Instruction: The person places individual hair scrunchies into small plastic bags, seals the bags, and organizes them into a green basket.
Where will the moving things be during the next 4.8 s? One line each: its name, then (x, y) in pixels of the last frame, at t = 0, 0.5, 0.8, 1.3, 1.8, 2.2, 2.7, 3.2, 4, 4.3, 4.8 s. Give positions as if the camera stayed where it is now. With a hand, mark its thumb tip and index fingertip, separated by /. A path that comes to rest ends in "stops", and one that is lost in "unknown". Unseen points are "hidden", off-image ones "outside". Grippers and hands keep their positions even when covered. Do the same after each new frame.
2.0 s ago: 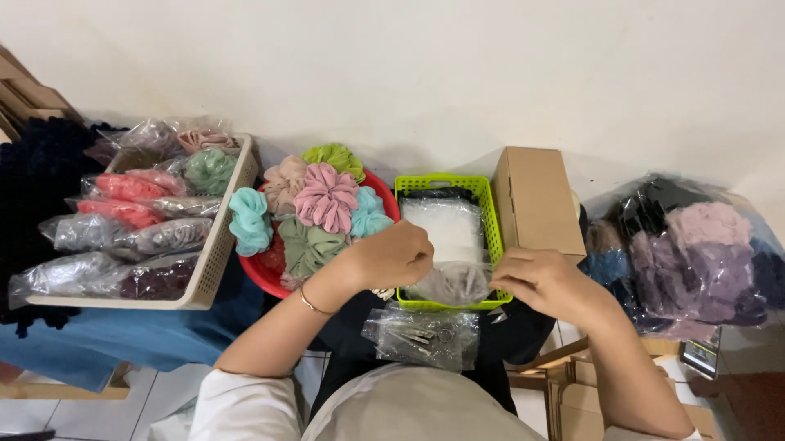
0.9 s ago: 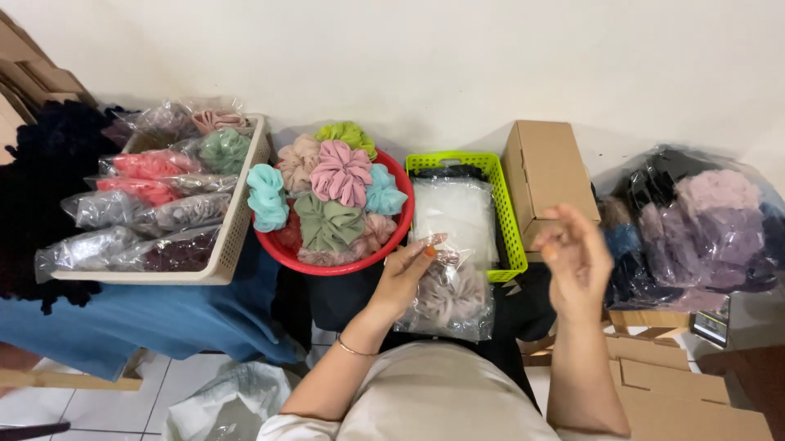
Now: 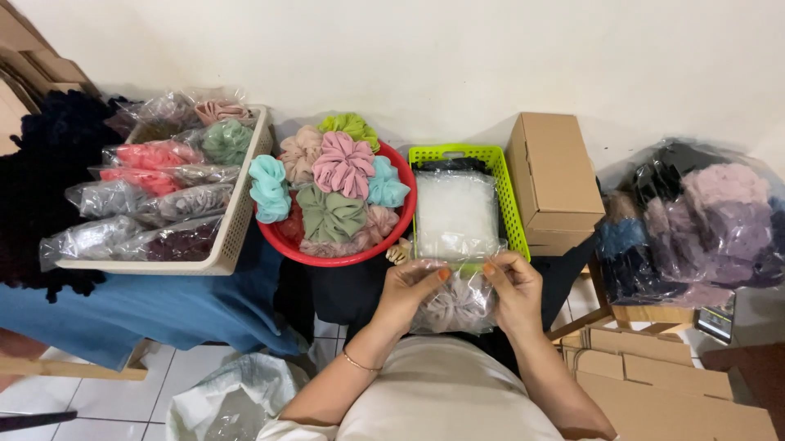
light grey scrunchie in clear bag: (456, 300) (454, 302) (456, 306) (450, 293) (451, 301) (458, 318) (452, 338) (456, 335) (455, 343) stops
left hand: (450, 272)/(447, 262) (434, 257)/(445, 262) (460, 297)/(447, 257) (450, 284)/(433, 247) (449, 289)/(442, 246) (465, 303)/(456, 269) (457, 306)/(451, 287) (450, 307)/(450, 292) (434, 319)/(413, 327) (429, 323)/(416, 334) (459, 355)/(455, 288)
right hand: (486, 262)/(491, 263) (462, 279)/(470, 267) (470, 275)/(473, 272) (468, 294)/(485, 244) (460, 298)/(474, 261) (467, 296)/(475, 278) (457, 312)/(460, 293) (470, 304)/(468, 292) (483, 322)/(475, 336) (489, 320)/(479, 339) (488, 325)/(476, 349)

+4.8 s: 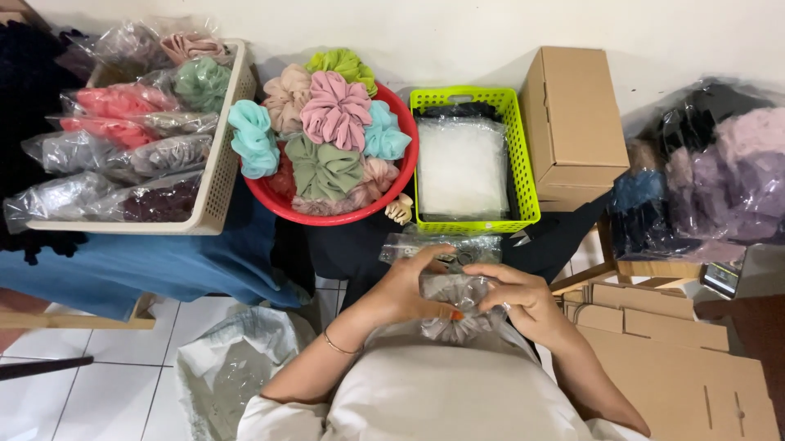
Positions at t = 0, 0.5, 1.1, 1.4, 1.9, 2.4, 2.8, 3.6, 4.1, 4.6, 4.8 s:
light grey scrunchie in clear bag: (455, 306) (454, 268) (460, 260) (463, 260) (471, 264) (463, 259) (489, 207) (437, 238) (460, 284) (456, 270) (431, 256)
left hand: (459, 318)/(457, 248) (443, 276)/(438, 216) (452, 265)/(441, 206) (453, 268)/(446, 209) (439, 263)/(441, 208) (413, 232)/(426, 227) (424, 236)/(448, 223) (459, 236)/(451, 240) (459, 308)/(464, 244) (447, 290)/(459, 219) (415, 270)/(427, 204)
right hand: (491, 287)/(477, 312) (493, 293)/(507, 240) (489, 265)/(483, 261) (506, 274)/(549, 214) (512, 245)/(514, 238) (510, 246)/(515, 239) (501, 242)/(498, 244) (438, 284)/(444, 219) (452, 286)/(448, 242) (472, 249)/(474, 246) (487, 234)/(486, 228)

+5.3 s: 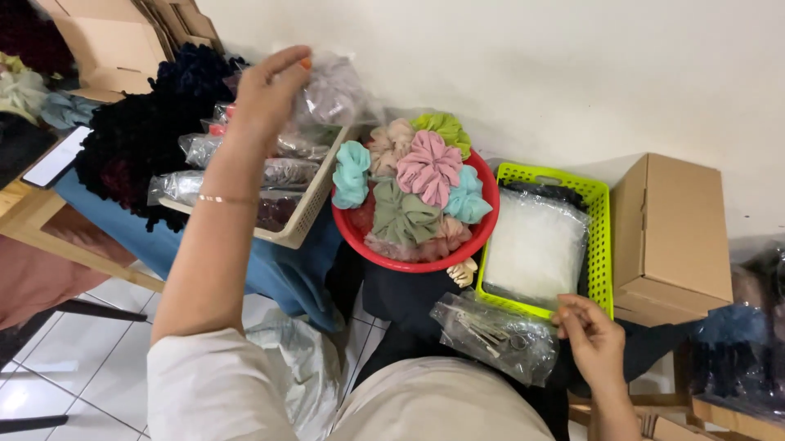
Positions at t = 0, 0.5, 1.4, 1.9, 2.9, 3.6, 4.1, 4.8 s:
light grey scrunchie in clear bag: (329, 93) (310, 122) (316, 129) (322, 122) (311, 136) stops
left hand: (308, 72)/(310, 52) (308, 88)/(290, 89) (303, 135)/(311, 105) (333, 138)/(334, 121) (315, 103)/(325, 99) (306, 115)/(315, 127) (338, 105)/(340, 97) (244, 114)/(232, 97)

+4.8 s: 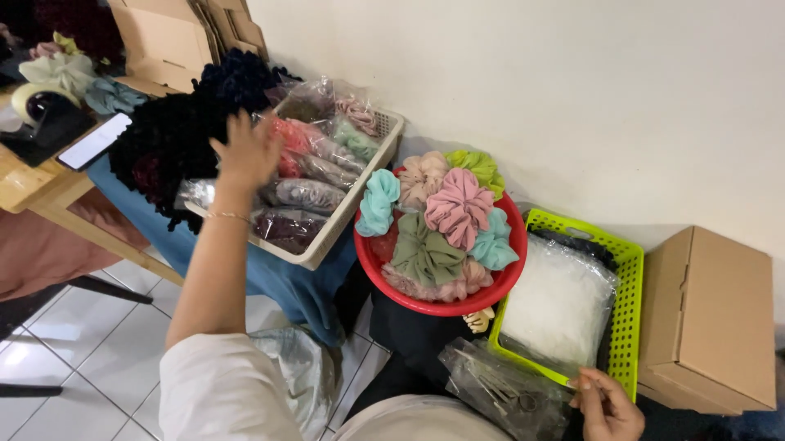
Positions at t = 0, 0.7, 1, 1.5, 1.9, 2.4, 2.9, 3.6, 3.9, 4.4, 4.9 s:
turquoise scrunchie: (378, 202) (378, 202) (378, 202) (378, 202) (378, 202) (378, 202) (385, 202) (383, 202) (393, 227) (513, 282) (566, 317)
small black thread snips: hidden hidden hidden hidden (598, 415) (598, 415) (598, 415) (598, 415) (598, 415) (597, 425) (630, 429)
left hand: (278, 130)/(269, 110) (344, 108)/(338, 98) (341, 95)/(331, 66) (364, 149)/(364, 129) (426, 269)/(441, 241) (389, 301)/(394, 287) (397, 219)/(371, 182) (387, 201)/(376, 167) (382, 230)/(383, 183) (501, 277)/(521, 235) (567, 329)/(583, 283)
right hand: (587, 379)/(585, 369) (587, 379)/(582, 370) (587, 376)/(584, 369) (586, 388)/(583, 380) (611, 406)/(607, 394) (585, 425)/(580, 413) (574, 431)/(567, 419) (580, 416)/(574, 406) outside/(614, 420) (595, 430)/(600, 423) (630, 428)/(627, 403)

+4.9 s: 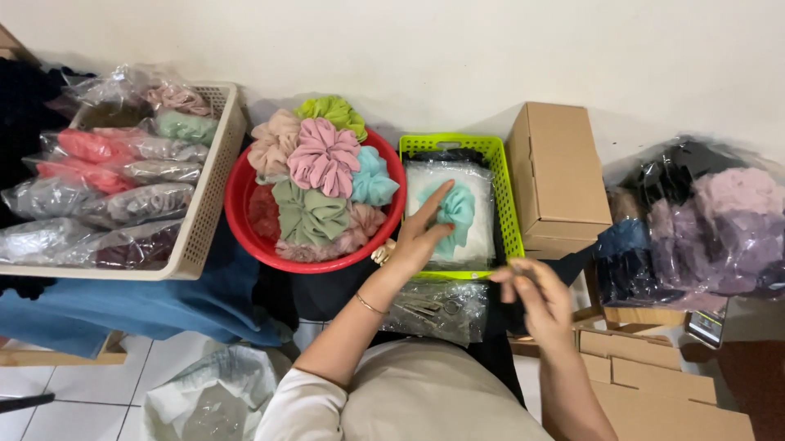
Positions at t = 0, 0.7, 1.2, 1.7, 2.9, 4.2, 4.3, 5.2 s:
small black thread snips: (515, 278) (476, 229) (458, 235) (465, 238) (476, 232) (472, 240) (479, 238) (472, 236)
left hand: (452, 222)/(452, 177) (435, 226)/(455, 214) (436, 230)/(453, 211) (438, 228)/(452, 201) (438, 231)/(447, 201) (439, 233)/(457, 199) (442, 232)/(460, 199) (449, 225)/(461, 197)
right hand: (521, 279)/(513, 260) (480, 233)/(468, 216) (451, 233)/(445, 219) (458, 234)/(448, 228) (469, 228)/(459, 222) (465, 234)/(452, 232) (473, 234)/(462, 231) (464, 231)/(455, 222)

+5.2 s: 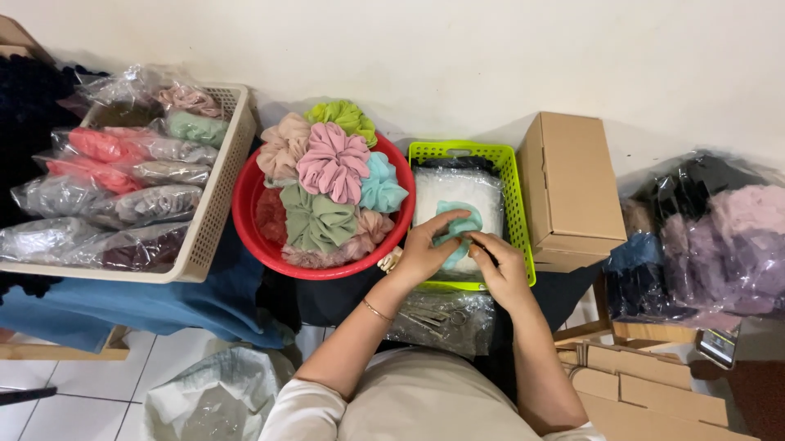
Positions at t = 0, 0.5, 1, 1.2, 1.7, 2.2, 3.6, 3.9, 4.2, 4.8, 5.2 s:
left hand: (457, 236)/(471, 209) (463, 243)/(473, 208) (457, 243)/(465, 210) (455, 240)/(464, 208) (448, 235)/(440, 190) (458, 254)/(460, 194) (455, 252)/(470, 212) (454, 250)/(464, 198) (449, 218)/(469, 207) (458, 245)/(458, 198) (457, 251)/(459, 217)

